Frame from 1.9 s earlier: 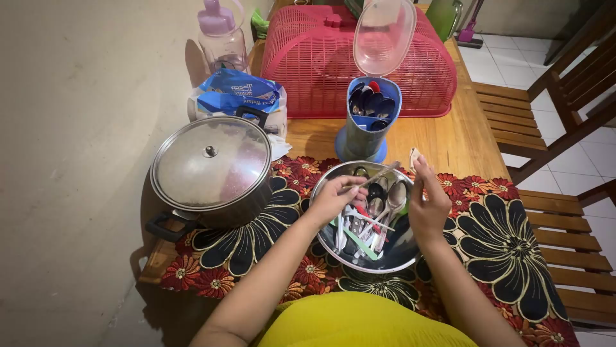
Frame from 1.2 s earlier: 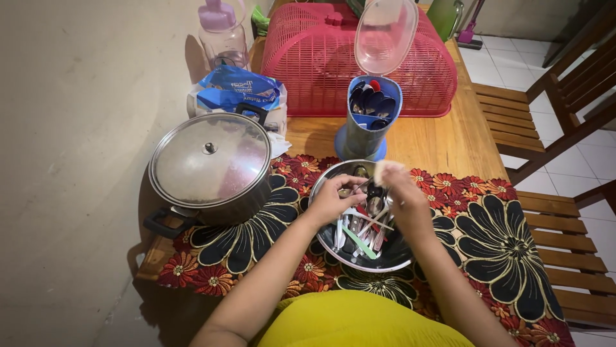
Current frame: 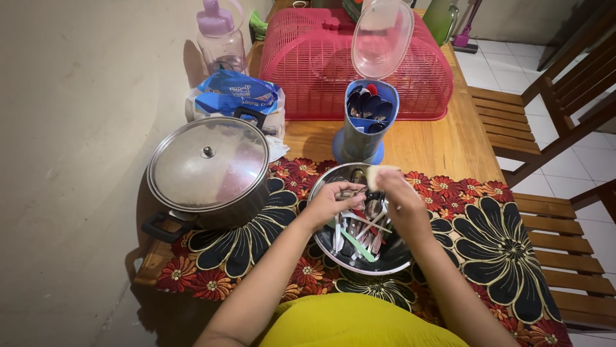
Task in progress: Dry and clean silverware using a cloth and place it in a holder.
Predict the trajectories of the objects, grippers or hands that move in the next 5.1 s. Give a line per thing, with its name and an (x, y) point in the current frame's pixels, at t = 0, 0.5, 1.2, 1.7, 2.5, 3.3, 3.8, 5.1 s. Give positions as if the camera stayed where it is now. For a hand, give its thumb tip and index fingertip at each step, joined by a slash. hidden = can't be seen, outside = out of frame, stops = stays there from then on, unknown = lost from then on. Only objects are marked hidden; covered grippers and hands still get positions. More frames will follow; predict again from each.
small folded beige cloth: (379, 177) (370, 183) (368, 182) (393, 174) (386, 176) (389, 173) (378, 177) (385, 173)
left hand: (363, 200)/(364, 186) (361, 199)/(362, 188) (362, 193)/(361, 188) (355, 183)/(358, 184) (362, 194)/(361, 185) (364, 208)/(362, 193) (366, 204)/(364, 190) (361, 195)/(360, 185)
right hand: (391, 192)/(375, 183) (381, 198)/(366, 190) (382, 199)/(363, 189) (397, 192)/(387, 180) (392, 192)/(381, 182) (395, 189)/(384, 176) (386, 193)/(373, 182) (391, 191)/(380, 180)

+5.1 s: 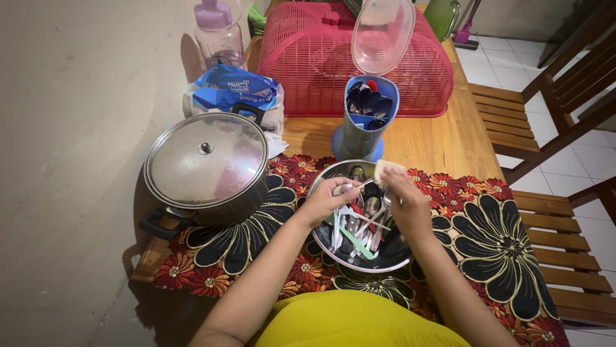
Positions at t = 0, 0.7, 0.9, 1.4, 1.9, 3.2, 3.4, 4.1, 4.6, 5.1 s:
metal spoon: (362, 185) (362, 185) (359, 184) (361, 183) (362, 183) (343, 174) (360, 185) (361, 198) (363, 196) (363, 189)
small folded beige cloth: (386, 171) (382, 176) (371, 181) (382, 174) (387, 176) (404, 179) (402, 179) (377, 184) (385, 178) (383, 177)
left hand: (362, 192)/(360, 183) (362, 186)/(363, 183) (359, 187)/(359, 183) (360, 185)/(362, 181) (356, 178)/(357, 179) (344, 172)/(348, 177) (362, 192)/(367, 185) (364, 199)/(368, 205) (364, 200)/(373, 193) (364, 193)/(371, 182)
right hand: (391, 188)/(380, 178) (391, 192)/(378, 182) (380, 196)/(364, 189) (392, 192)/(378, 181) (390, 188)/(383, 180) (406, 181)/(406, 176) (404, 181)/(402, 177) (379, 197)/(373, 189) (389, 190)/(381, 180) (384, 192)/(378, 182)

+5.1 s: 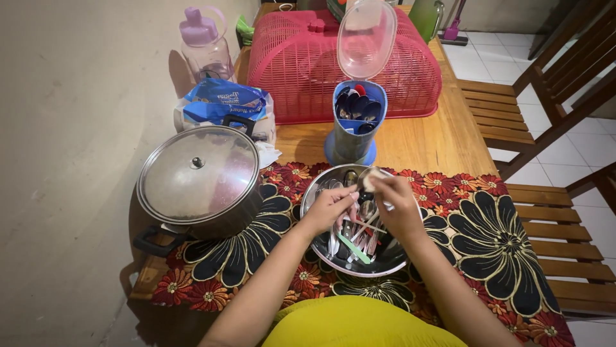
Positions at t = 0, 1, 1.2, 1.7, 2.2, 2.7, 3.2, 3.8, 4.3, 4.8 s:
metal spoon: (355, 191) (356, 196) (359, 203) (356, 202) (358, 199) (360, 198) (358, 197) (360, 204) stops
small folded beige cloth: (374, 178) (369, 185) (376, 178) (363, 189) (369, 188) (381, 179) (373, 182) (374, 179) (373, 182) (363, 191)
left hand: (356, 196)/(363, 184) (358, 198)/(367, 189) (360, 209)/(369, 203) (359, 206)/(367, 209) (360, 204)/(370, 204) (358, 204)/(368, 196) (355, 201)/(366, 191) (362, 211)/(371, 207) (359, 209)/(369, 202) (360, 210)/(367, 214)
right hand: (377, 193)/(369, 183) (376, 196)/(366, 189) (380, 190)/(371, 184) (368, 200)/(361, 192) (371, 199)/(368, 192) (382, 192)/(377, 183) (375, 196)/(370, 186) (376, 192)/(372, 186) (378, 197)/(371, 188) (366, 204)/(359, 196)

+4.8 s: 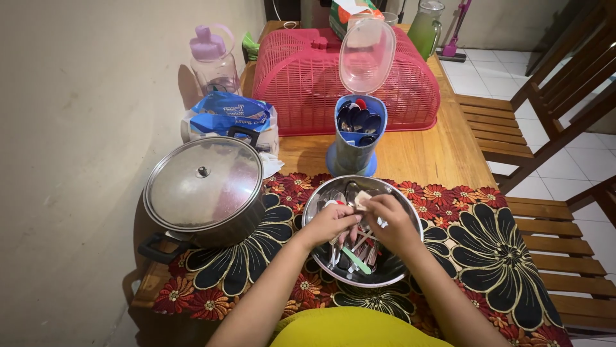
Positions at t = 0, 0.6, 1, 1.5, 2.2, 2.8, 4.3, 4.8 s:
metal spoon: (358, 213) (359, 205) (358, 197) (358, 204) (367, 202) (361, 209) (355, 201) (361, 205)
small folded beige cloth: (363, 200) (392, 188) (400, 183) (372, 189) (387, 183) (372, 195) (365, 195) (377, 185)
left hand: (360, 219)/(368, 223) (358, 213)/(367, 206) (355, 203)/(358, 195) (358, 212)/(363, 199) (363, 211)/(370, 198) (360, 214)/(365, 200) (354, 206)/(358, 202) (360, 214)/(364, 206)
right hand: (366, 213)/(360, 205) (391, 201)/(389, 194) (400, 195)/(401, 191) (374, 202)/(370, 194) (385, 197)/(383, 188) (372, 210)/(368, 206) (375, 209)/(366, 198) (380, 199)/(373, 189)

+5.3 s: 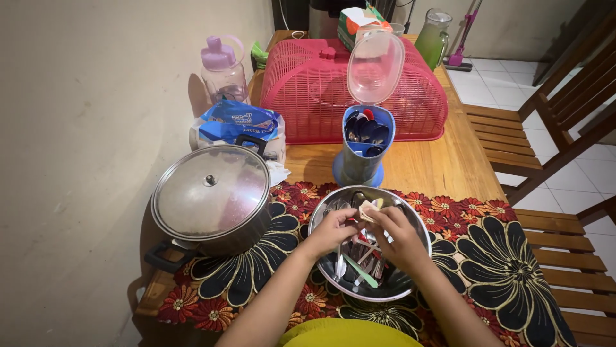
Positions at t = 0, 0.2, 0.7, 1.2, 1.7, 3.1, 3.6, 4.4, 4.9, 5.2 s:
small folded beige cloth: (369, 211) (385, 199) (366, 211) (372, 206) (372, 203) (365, 208) (382, 199) (370, 208) (387, 203) (400, 202)
left hand: (367, 225)/(371, 219) (367, 225)/(373, 217) (362, 226)/(368, 219) (359, 220)/(364, 212) (361, 222)/(364, 215) (362, 222)/(362, 209) (361, 220)/(363, 208) (361, 224)/(363, 211) (361, 224)/(364, 213) (365, 220)/(366, 207)
right hand: (369, 224)/(364, 213) (386, 210)/(382, 201) (370, 224)/(362, 214) (379, 220)/(372, 211) (377, 218)/(372, 212) (373, 222)/(366, 214) (386, 214)/(381, 205) (372, 223)/(368, 214) (386, 215)/(384, 211) (395, 210)/(409, 198)

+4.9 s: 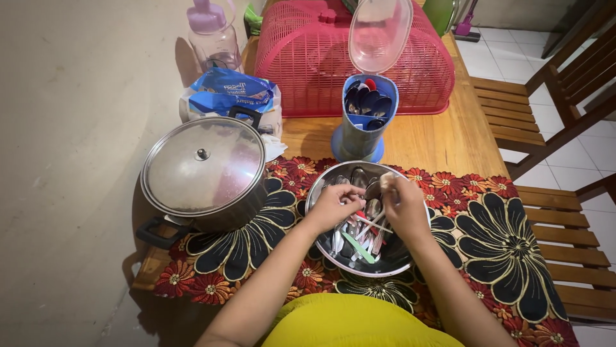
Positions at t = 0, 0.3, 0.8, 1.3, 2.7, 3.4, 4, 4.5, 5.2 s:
metal spoon: (364, 197) (367, 193) (370, 192) (402, 82) (391, 80) (369, 100) hidden hidden hidden
small folded beige cloth: (388, 181) (402, 181) (404, 169) (461, 43) (423, 45) (376, 79) hidden hidden hidden
left hand: (361, 203)/(364, 192) (366, 199)/(367, 186) (372, 205)/(373, 187) (363, 120)/(363, 112) (358, 92)/(361, 91) (356, 87)/(363, 81) (354, 99)/(359, 88) (358, 101)/(360, 96) (364, 97)/(362, 89)
right hand: (386, 194)/(385, 189) (397, 189)/(411, 177) (387, 182)/(390, 178) (431, 59)/(440, 62) (405, 61)/(414, 59) (365, 95)/(369, 91) (382, 103)/(394, 96) (388, 100)/(394, 95) (374, 100)/(379, 96)

